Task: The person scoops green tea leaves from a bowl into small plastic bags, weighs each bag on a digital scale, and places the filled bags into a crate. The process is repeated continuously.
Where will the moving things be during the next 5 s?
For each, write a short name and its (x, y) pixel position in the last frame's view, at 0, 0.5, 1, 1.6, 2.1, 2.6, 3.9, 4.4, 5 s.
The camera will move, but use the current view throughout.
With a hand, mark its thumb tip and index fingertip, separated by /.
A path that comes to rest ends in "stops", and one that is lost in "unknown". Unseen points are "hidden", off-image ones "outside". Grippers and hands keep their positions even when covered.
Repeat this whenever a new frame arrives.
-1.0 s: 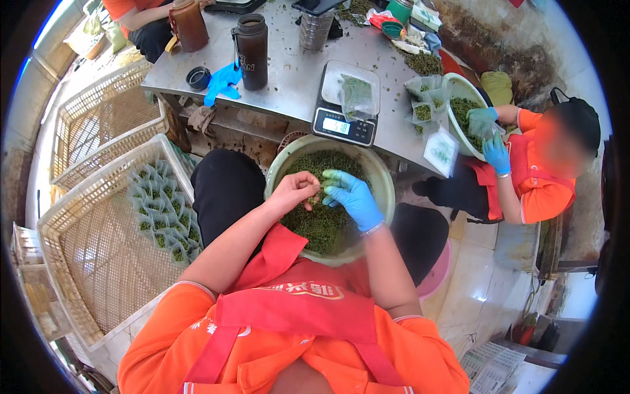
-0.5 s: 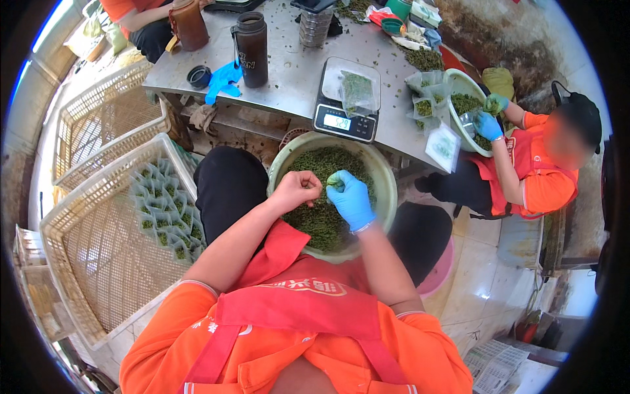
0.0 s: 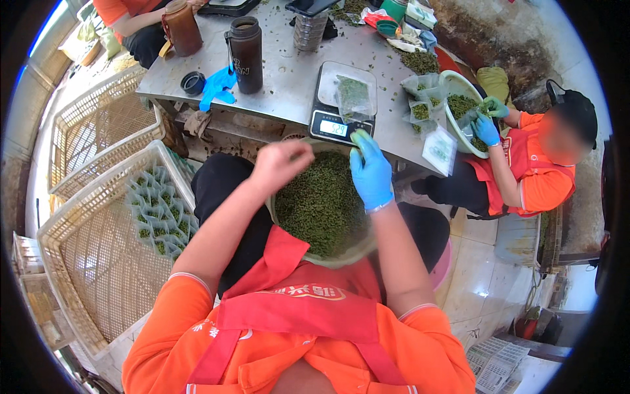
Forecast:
small clear bag of green leaves: (352, 98) (320, 93) (301, 117) (294, 122) (291, 117) (118, 210) hidden hidden hidden
small clear bag of green leaves: hidden hidden hidden (428, 81) (368, 78) (353, 94) (353, 94) (354, 93) (353, 99)
left hand: (308, 158)/(306, 151) (294, 125)/(286, 105) (296, 137)/(295, 109) (303, 135)/(285, 111) (298, 128)/(282, 112) (124, 216)/(117, 211) (313, 202)/(315, 189) (310, 186)/(309, 176) (318, 188)/(317, 180)
right hand: (350, 150)/(352, 139) (324, 115)/(322, 108) (307, 138)/(300, 127) (401, 83)/(405, 75) (359, 114)/(366, 89) (344, 180)/(338, 170) (341, 190)/(342, 177) (350, 126)/(350, 105) (338, 181)/(338, 171)

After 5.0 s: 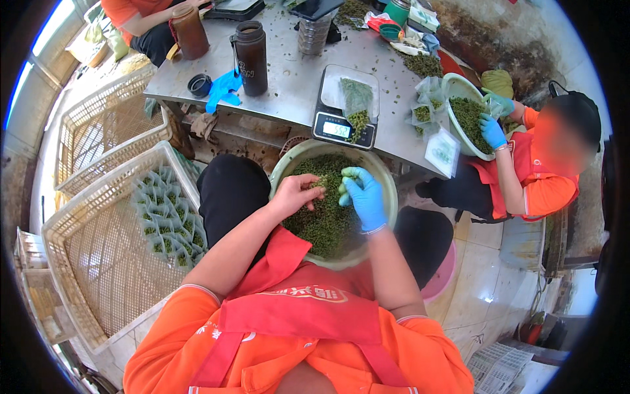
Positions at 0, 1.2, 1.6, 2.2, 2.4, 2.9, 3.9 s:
left hand: (322, 189)/(321, 182) (327, 200)/(317, 193) (327, 191)/(321, 198) (324, 188)/(322, 193) (321, 192)/(316, 194) (319, 202)/(318, 197) (284, 122)/(282, 112)
right hand: (341, 182)/(341, 173) (346, 155)/(350, 138) (356, 136)/(356, 118) (332, 190)/(330, 184) (338, 191)/(336, 186) (368, 138)/(361, 132) (351, 134)/(358, 124)

